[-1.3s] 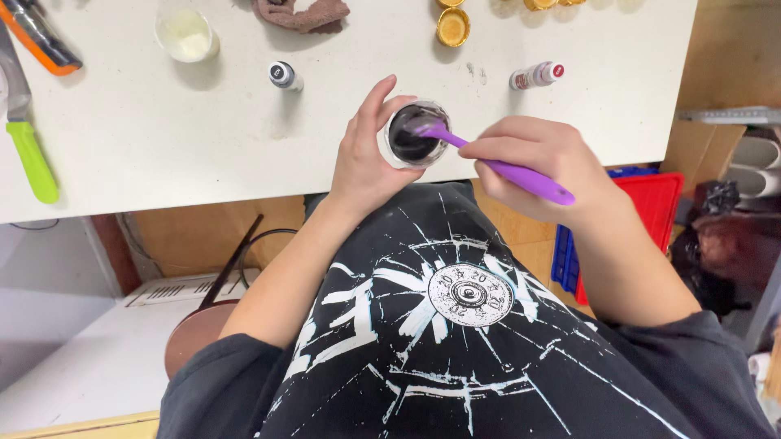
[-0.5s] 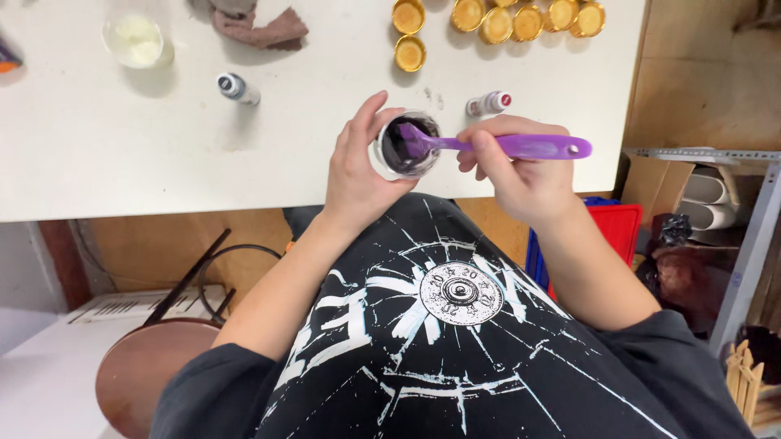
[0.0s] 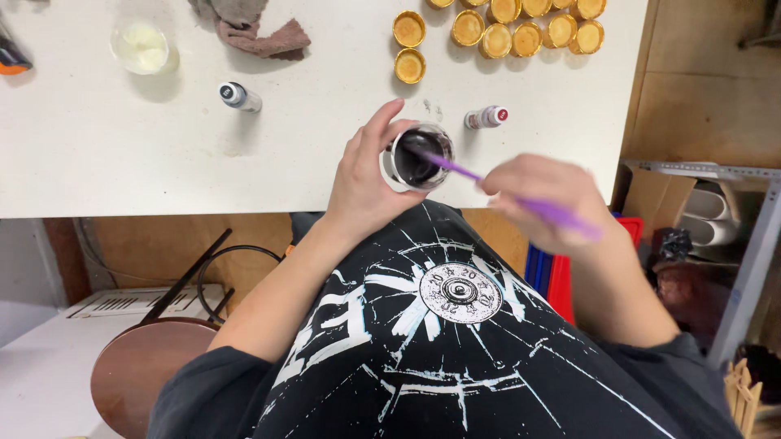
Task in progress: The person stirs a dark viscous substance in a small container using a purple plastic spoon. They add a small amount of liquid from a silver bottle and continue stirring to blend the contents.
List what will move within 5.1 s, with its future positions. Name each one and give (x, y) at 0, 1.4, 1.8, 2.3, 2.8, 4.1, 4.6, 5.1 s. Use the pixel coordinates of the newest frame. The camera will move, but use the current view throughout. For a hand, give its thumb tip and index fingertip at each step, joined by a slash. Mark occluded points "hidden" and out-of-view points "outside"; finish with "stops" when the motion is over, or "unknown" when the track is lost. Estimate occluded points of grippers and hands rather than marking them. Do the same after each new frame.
small white cup of dark mixture: (419, 159) (413, 156) (416, 154) (430, 167) (432, 164) (426, 156) (426, 153) (434, 160)
purple plastic spatula: (498, 187) (547, 151) (604, 162) (542, 169) (517, 166) (505, 160) (514, 157) (550, 157)
left hand: (433, 182)/(397, 101) (431, 176)/(382, 108) (430, 179)/(378, 105) (445, 191)/(406, 113) (442, 194)/(407, 109) (437, 184)/(400, 105) (434, 180)/(402, 106) (442, 185)/(417, 111)
right hand: (494, 199)/(487, 188) (572, 137)/(552, 143) (627, 148)/(597, 155) (534, 154)/(517, 160) (503, 157)/(494, 162) (486, 151)/(477, 157) (494, 145)/(487, 153) (534, 139)/(521, 151)

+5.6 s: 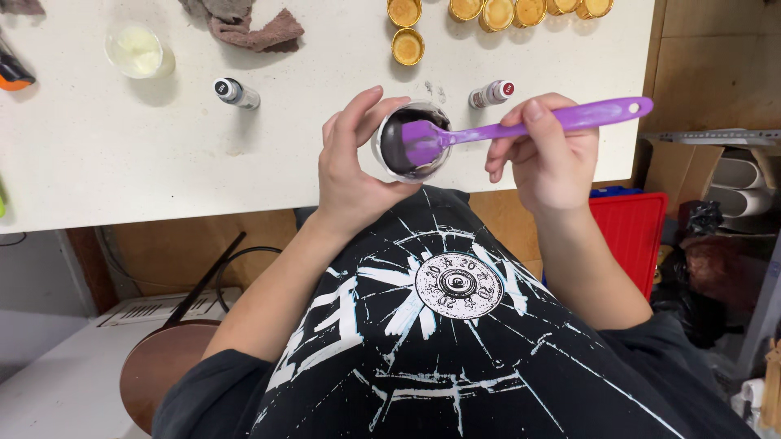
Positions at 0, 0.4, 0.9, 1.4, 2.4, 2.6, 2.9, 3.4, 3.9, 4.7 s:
small white cup of dark mixture: (411, 141) (423, 155) (414, 141) (413, 143) (417, 151) (412, 149) (412, 149) (409, 148) (409, 149) (421, 158)
purple plastic spatula: (515, 128) (537, 188) (509, 120) (520, 125) (502, 149) (492, 144) (501, 142) (494, 154) (508, 127) (508, 119)
left hand: (426, 173)/(376, 93) (440, 185)/(396, 100) (426, 171)/(386, 99) (428, 171)/(386, 101) (426, 180)/(393, 102) (425, 179)/(387, 101) (425, 178)/(388, 104) (421, 177)/(385, 102) (421, 172)/(387, 105) (429, 188)/(396, 120)
right hand: (540, 109)/(517, 123) (528, 177)/(525, 184) (509, 103)/(495, 121) (502, 100)/(492, 122) (477, 135)/(485, 147) (473, 137)/(477, 144) (475, 130)/(474, 134) (473, 148)/(480, 152) (489, 125)/(489, 134) (537, 89)/(513, 119)

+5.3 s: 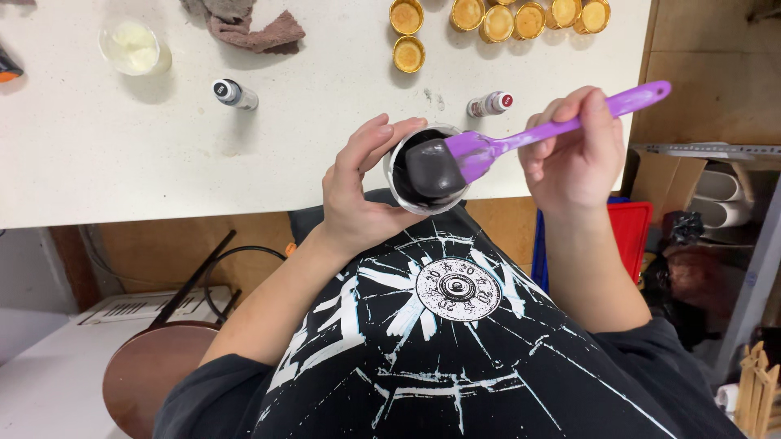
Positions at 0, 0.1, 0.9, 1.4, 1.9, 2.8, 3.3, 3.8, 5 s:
small white cup of dark mixture: (426, 171) (425, 170) (415, 165) (413, 170) (413, 169) (403, 128) (403, 112) (436, 110) (453, 95)
purple plastic spatula: (531, 135) (539, 133) (577, 183) (561, 146) (519, 139) (521, 113) (495, 96) (523, 99) (638, 49)
left hand: (446, 202)/(389, 131) (447, 200)/(385, 129) (441, 197)/(353, 112) (439, 194)/(353, 122) (437, 193)/(348, 123) (425, 163)/(344, 79) (422, 144)/(363, 61) (443, 144)/(406, 54) (467, 135)/(427, 31)
right hand: (603, 95)/(565, 127) (615, 93)/(573, 127) (660, 203)/(616, 182) (568, 121)/(547, 152) (581, 106)/(544, 135) (513, 86)/(498, 103) (480, 79)/(481, 99) (511, 88)/(504, 100) (601, 60)/(603, 52)

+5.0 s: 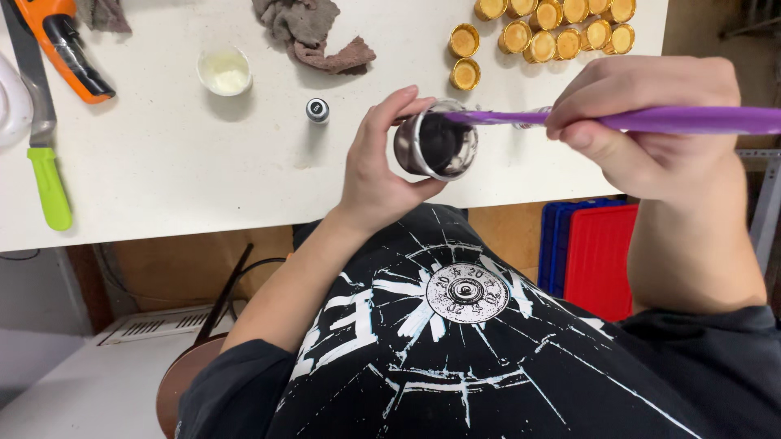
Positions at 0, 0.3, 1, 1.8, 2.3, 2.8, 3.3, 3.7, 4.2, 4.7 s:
small white cup of dark mixture: (437, 141) (442, 138) (432, 131) (405, 120) (417, 141) (409, 142) (407, 141) (380, 138) (373, 141) (373, 141)
purple plastic spatula: (586, 119) (577, 99) (528, 173) (542, 212) (543, 136) (612, 158) (593, 136) (551, 134) (455, 164) (459, 148)
left hand: (451, 173)/(411, 92) (460, 160)/(435, 100) (448, 162)/(400, 90) (430, 152)/(370, 80) (446, 163)/(393, 109) (435, 165)/(382, 115) (421, 162)/(389, 102) (388, 170)/(355, 113) (284, 124)/(267, 123) (286, 112)/(266, 119)
right hand: (557, 127)/(559, 118) (588, 83)/(569, 99) (512, 201)/(512, 181) (555, 247)/(536, 216) (574, 120)/(553, 131) (651, 140)/(624, 150) (627, 121)/(606, 133) (565, 112)/(545, 131) (453, 183)/(447, 174) (480, 142)/(467, 143)

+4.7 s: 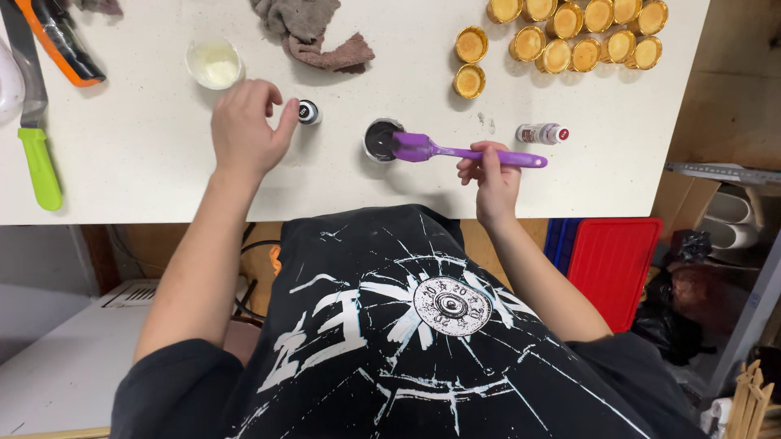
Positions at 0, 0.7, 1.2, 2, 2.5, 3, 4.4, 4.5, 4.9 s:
purple plastic spatula: (467, 154) (425, 144) (437, 142) (437, 142) (434, 137) (430, 144) (455, 149) stops
silver dye bottle with black-labelled cap: (307, 112) (306, 111) (333, 127) (497, 182) (466, 149) (454, 146) (529, 138) (538, 147) (521, 173)
left hand: (298, 103)/(277, 108) (315, 116)/(292, 109) (330, 130)/(303, 124) (386, 161)/(391, 118) (381, 164)/(382, 120) (382, 166)/(375, 126) (395, 167)/(382, 124) (395, 167)/(383, 123) (390, 175)/(374, 117)
right hand: (490, 150)/(476, 149) (425, 151)/(430, 131) (414, 189)/(422, 180) (473, 172)/(481, 164) (445, 160)/(453, 144) (448, 167)/(452, 145) (496, 154)/(504, 136) (509, 152)/(514, 139) (482, 175)/(490, 170)

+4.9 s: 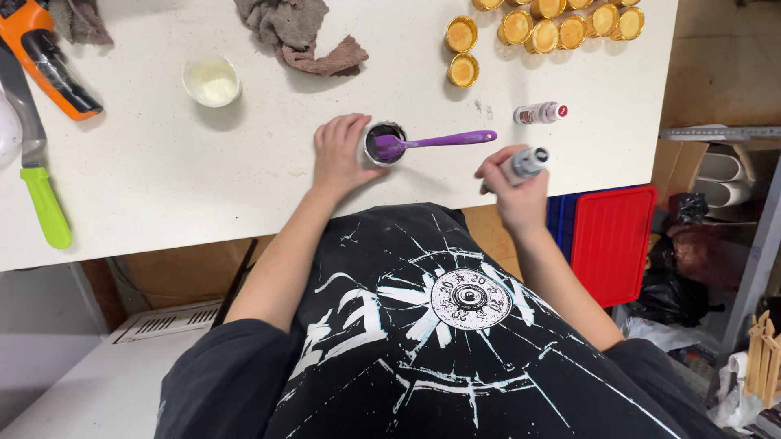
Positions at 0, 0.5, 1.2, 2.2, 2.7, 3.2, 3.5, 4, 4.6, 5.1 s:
small white cup of dark mixture: (384, 144) (394, 145) (412, 148) (412, 148) (412, 148) (412, 148) (412, 148) (412, 148) (412, 135) (421, 153)
purple plastic spatula: (434, 141) (434, 141) (434, 141) (434, 141) (434, 141) (434, 141) (434, 141) (458, 143) (454, 151) (496, 176)
silver dye bottle with black-labelled cap: (522, 166) (462, 188) (478, 174) (446, 166) (450, 163) (443, 194) (438, 186) (339, 119) (316, 115) (316, 115)
left hand: (388, 175)/(366, 117) (441, 183)/(420, 153) (444, 131)/(419, 127) (311, 156)/(346, 174) (350, 152)/(356, 148) (449, 186)/(442, 138) (434, 169)/(432, 138) (344, 123)/(312, 89) (413, 164)/(397, 112) (435, 177)/(417, 123)
right hand: (482, 167)/(490, 162) (425, 191)/(428, 175) (423, 171)/(433, 158) (440, 173)/(456, 153) (443, 174)/(453, 149) (443, 188)/(418, 174) (432, 170)/(410, 170) (464, 136)/(460, 129) (447, 162)/(452, 155) (506, 182)/(493, 181)

